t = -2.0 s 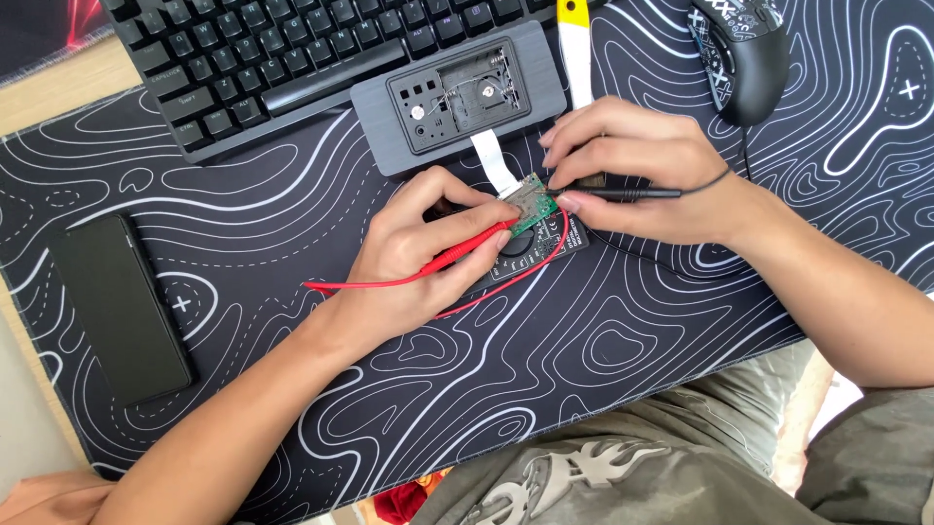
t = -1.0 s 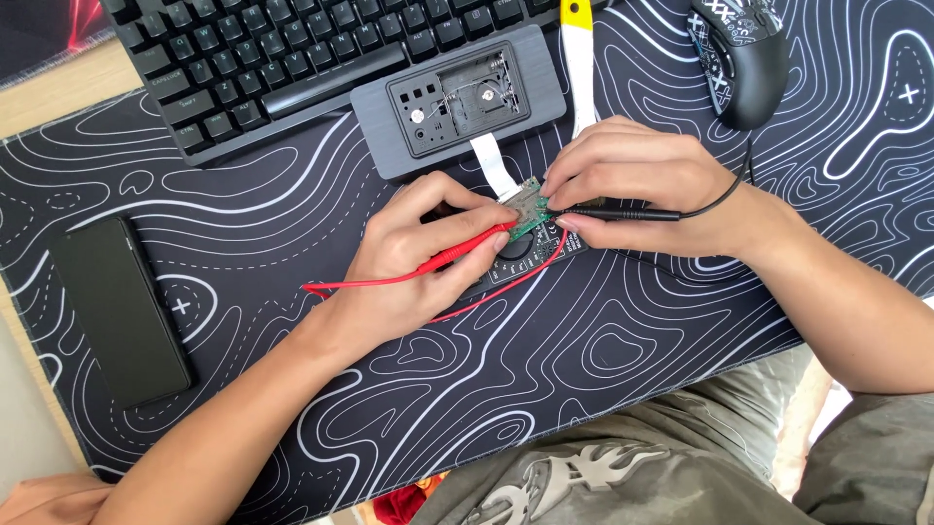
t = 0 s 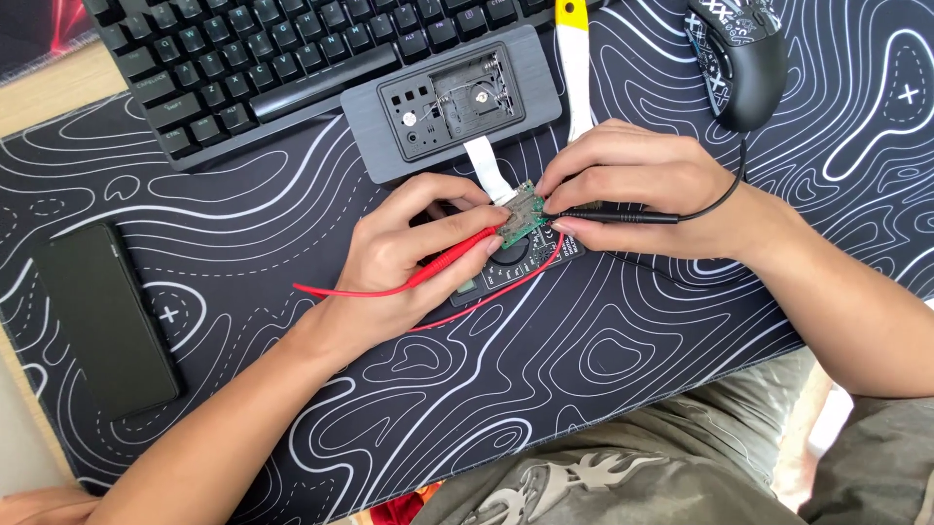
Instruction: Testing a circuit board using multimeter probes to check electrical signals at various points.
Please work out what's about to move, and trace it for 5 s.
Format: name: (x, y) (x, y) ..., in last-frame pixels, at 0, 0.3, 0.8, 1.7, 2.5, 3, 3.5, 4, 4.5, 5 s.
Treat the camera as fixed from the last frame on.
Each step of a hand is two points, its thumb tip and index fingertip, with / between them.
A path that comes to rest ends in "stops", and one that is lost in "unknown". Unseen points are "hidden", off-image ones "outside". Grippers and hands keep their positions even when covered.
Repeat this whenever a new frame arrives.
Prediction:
red multimeter probe: (454, 254) (454, 261) (454, 263) (449, 257) (450, 254) (452, 252) (450, 252) (453, 256) (466, 277) (471, 282)
black multimeter probe: (614, 216) (616, 217) (612, 215) (601, 227) (607, 221) (606, 224) (600, 223) (617, 195) (592, 215) (596, 226)
left hand: (491, 239)/(508, 217) (489, 238)/(506, 216) (491, 242)/(501, 214) (484, 244)/(502, 218) (487, 244)/(501, 217) (489, 238)/(504, 220) (489, 241)/(503, 221) (495, 240)/(508, 220) (514, 265)/(522, 241) (523, 275)/(527, 256)
right hand: (559, 233)/(546, 215) (563, 229)/(548, 215) (563, 230)/(545, 209) (549, 243)/(534, 229) (556, 240)/(538, 225) (550, 244)/(540, 227) (545, 238)/(532, 221) (576, 215)/(543, 193) (533, 256)/(532, 232) (546, 253)/(540, 247)

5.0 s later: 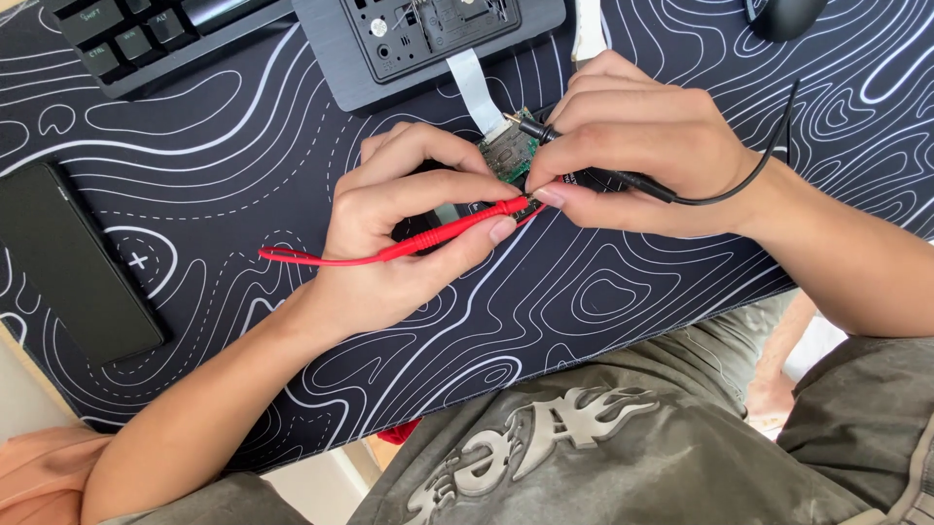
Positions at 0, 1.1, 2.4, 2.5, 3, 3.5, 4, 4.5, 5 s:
red multimeter probe: (455, 227) (479, 259) (461, 255) (445, 242) (453, 249) (475, 260) (489, 260) (432, 197) (444, 203)
black multimeter probe: (598, 162) (611, 172) (618, 175) (621, 166) (607, 185) (601, 172) (597, 181) (611, 134) (608, 117)
left hand: (513, 219)/(518, 198) (518, 250)/(555, 264) (516, 249)/(497, 232) (493, 229)/(485, 228) (498, 226)/(489, 251) (528, 252)/(510, 236) (529, 240)/(506, 243) (479, 174)/(470, 159) (481, 183)/(487, 166)
right hand: (540, 194)/(534, 187) (554, 219)/(551, 217) (556, 220)/(558, 212) (554, 215)/(556, 194) (548, 223)/(539, 194) (551, 211)/(543, 210) (549, 214)/(552, 227) (559, 141)/(550, 118) (554, 145)/(548, 111)

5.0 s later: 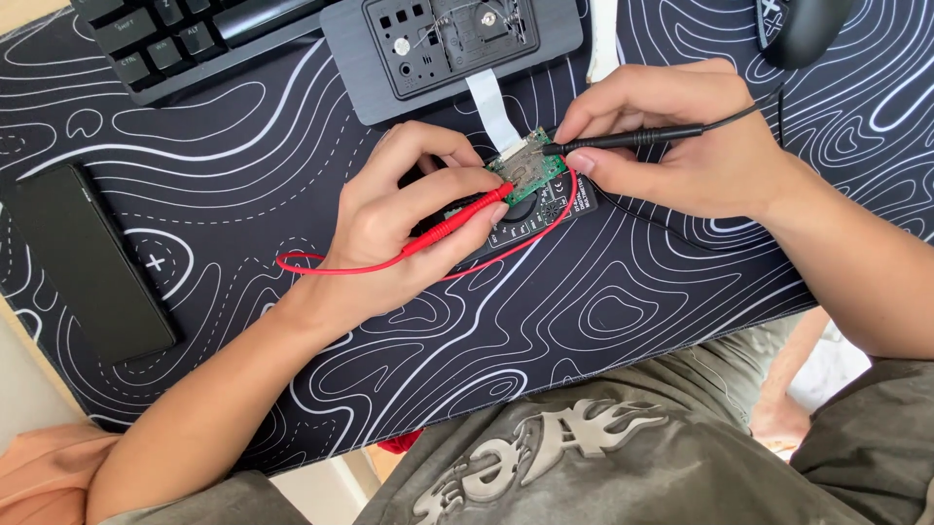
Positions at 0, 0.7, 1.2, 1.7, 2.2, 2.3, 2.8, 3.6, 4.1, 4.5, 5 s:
left hand: (497, 201)/(503, 184) (503, 207)/(500, 184) (495, 203)/(511, 187) (498, 206)/(519, 185) (501, 204)/(520, 183) (500, 206)/(524, 178) (503, 197)/(523, 178) (501, 201)/(522, 176) (503, 198)/(522, 177) (503, 196)/(523, 175) (506, 193)/(513, 172)
right hand: (570, 164)/(564, 132) (573, 170)/(560, 145) (570, 155)/(568, 152) (561, 158)/(558, 146) (562, 159)/(559, 145) (561, 166)/(557, 152) (567, 157)/(559, 149) (563, 157)/(550, 147) (566, 153)/(553, 143) stops

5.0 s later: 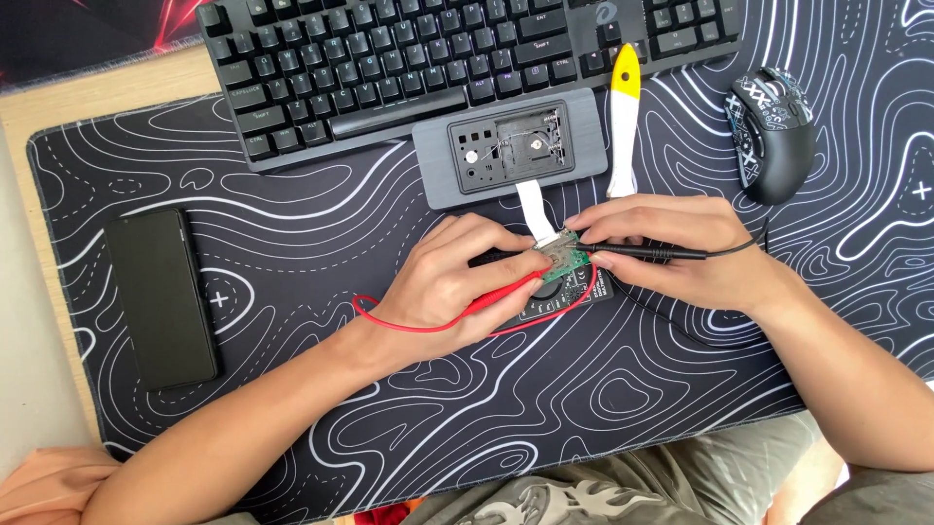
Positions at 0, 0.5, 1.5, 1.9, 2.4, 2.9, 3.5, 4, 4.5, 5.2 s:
right hand: (596, 268)/(582, 244) (596, 268)/(580, 246) (588, 250)/(577, 246) (591, 265)/(578, 245) (591, 261)/(580, 245) (590, 250)/(574, 242) (594, 251)/(576, 246) (603, 266)/(578, 244) (601, 263)/(580, 246) (594, 267)/(577, 248)

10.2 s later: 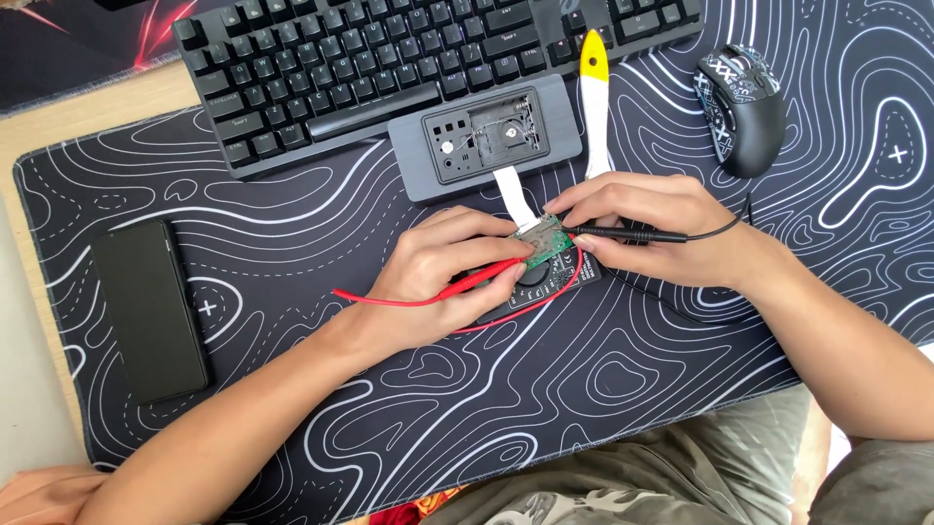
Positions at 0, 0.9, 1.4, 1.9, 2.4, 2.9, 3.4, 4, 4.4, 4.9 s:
black multimeter probe: (625, 233) (626, 233) (626, 232) (626, 234) (624, 236) (623, 244) (614, 243) (604, 244) (605, 237) (610, 230)
right hand: (576, 233)/(564, 229) (577, 235)/(563, 228) (576, 235)/(563, 228) (582, 251)/(565, 229) (582, 253)/(563, 227) (578, 235)/(566, 232) (564, 251)/(555, 237) (559, 255)/(547, 236) (562, 253)/(548, 231) (569, 249)/(562, 224)

